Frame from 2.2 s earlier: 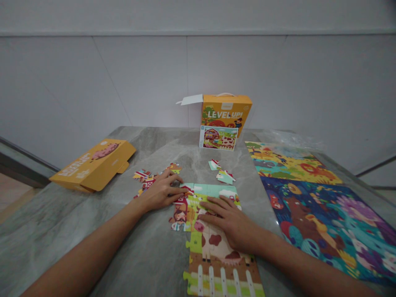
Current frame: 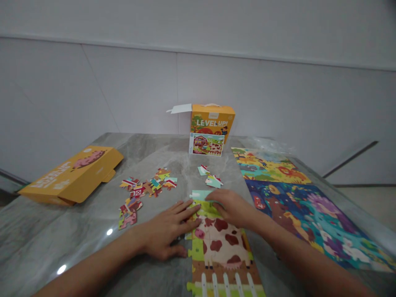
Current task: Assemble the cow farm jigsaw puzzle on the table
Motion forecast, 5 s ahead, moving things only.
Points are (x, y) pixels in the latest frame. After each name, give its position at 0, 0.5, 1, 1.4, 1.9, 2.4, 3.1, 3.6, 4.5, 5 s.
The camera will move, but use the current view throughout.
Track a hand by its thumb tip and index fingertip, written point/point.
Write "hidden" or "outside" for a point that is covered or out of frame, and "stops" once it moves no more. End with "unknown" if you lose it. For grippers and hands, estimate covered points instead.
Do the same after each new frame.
teal puzzle piece with red and white stripe: (203, 170) (202, 167) (181, 180) (179, 195) (168, 186) hidden hidden hidden hidden hidden
teal and green puzzle piece with red corner: (214, 181) (214, 181) (214, 181) (213, 180) (213, 179) (184, 188) (184, 198) stops
left hand: (185, 257)/(206, 221) (177, 201)/(183, 196) (175, 192)/(176, 181) (175, 193)/(178, 188) (164, 186)/(165, 178) (176, 194)/(177, 184) (175, 195)/(180, 189) (176, 196)/(180, 187) (180, 201)/(184, 196) (181, 201)/(185, 201)
right hand: (216, 204)/(205, 201) (202, 173)/(202, 165) (185, 178)/(188, 182) (196, 184)/(194, 182) (215, 184)/(216, 177) (185, 187)/(190, 197) (189, 196)/(185, 190) (189, 192)/(186, 190) (191, 192)/(187, 191) (197, 186)/(189, 186)

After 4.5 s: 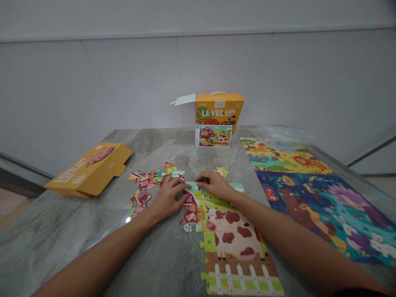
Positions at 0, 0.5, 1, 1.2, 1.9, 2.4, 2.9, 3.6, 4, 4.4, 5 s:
teal and green puzzle piece with red corner: (192, 188) (193, 189) (193, 189) (192, 188) (191, 190) (191, 190) (191, 190) (191, 190) (200, 199) (203, 205) (197, 205)
yellow-green and cream puzzle piece: (222, 172) (222, 172) (222, 172) (222, 172) (222, 172) (222, 172) (222, 172) (222, 172) (222, 172) (222, 172) (212, 173)
partly assembled cow farm puzzle: (233, 229) (233, 229) (233, 229) (233, 229) (233, 229) (233, 229) (233, 229) (226, 233) (230, 246) (235, 253) (238, 256)
left hand: (188, 193)/(191, 188) (188, 194)/(193, 193) (188, 194)/(193, 194) (188, 194)/(193, 194) (185, 195)/(190, 194) (166, 213)/(171, 202) (194, 267)/(207, 231) (213, 238)/(209, 202) (197, 229)/(199, 206) (198, 234)/(203, 210) (191, 212)/(197, 209)
right hand: (198, 185)/(194, 184) (204, 179)/(196, 178) (200, 186)/(194, 186) (201, 186)/(195, 190) (202, 186)/(195, 191) (232, 207)/(224, 204) (282, 265)/(268, 249) (213, 244)/(209, 207) (218, 257)/(212, 218) (219, 248)/(213, 224) (213, 177)/(219, 171)

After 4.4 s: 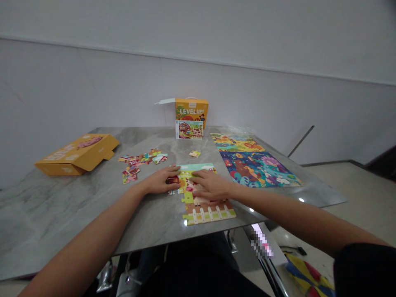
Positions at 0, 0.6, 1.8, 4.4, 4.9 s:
yellow-green and cream puzzle piece: (195, 153) (190, 154) (168, 160) hidden (167, 175)
left hand: (179, 186)/(183, 174) (174, 174)/(178, 173) (165, 156)/(167, 155) unknown
right hand: (194, 191)/(190, 180) (190, 156)/(194, 152) (170, 166)/(175, 164) (218, 261)/(217, 236) unknown

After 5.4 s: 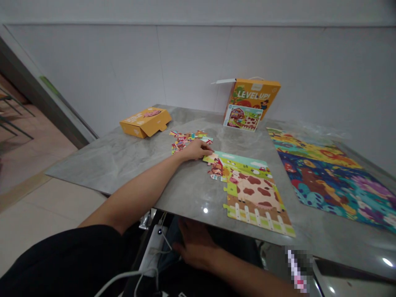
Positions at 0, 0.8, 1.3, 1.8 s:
right hand: (179, 251)/(181, 225) (164, 272)/(170, 270) (222, 179)/(225, 187) (231, 161)/(226, 161)

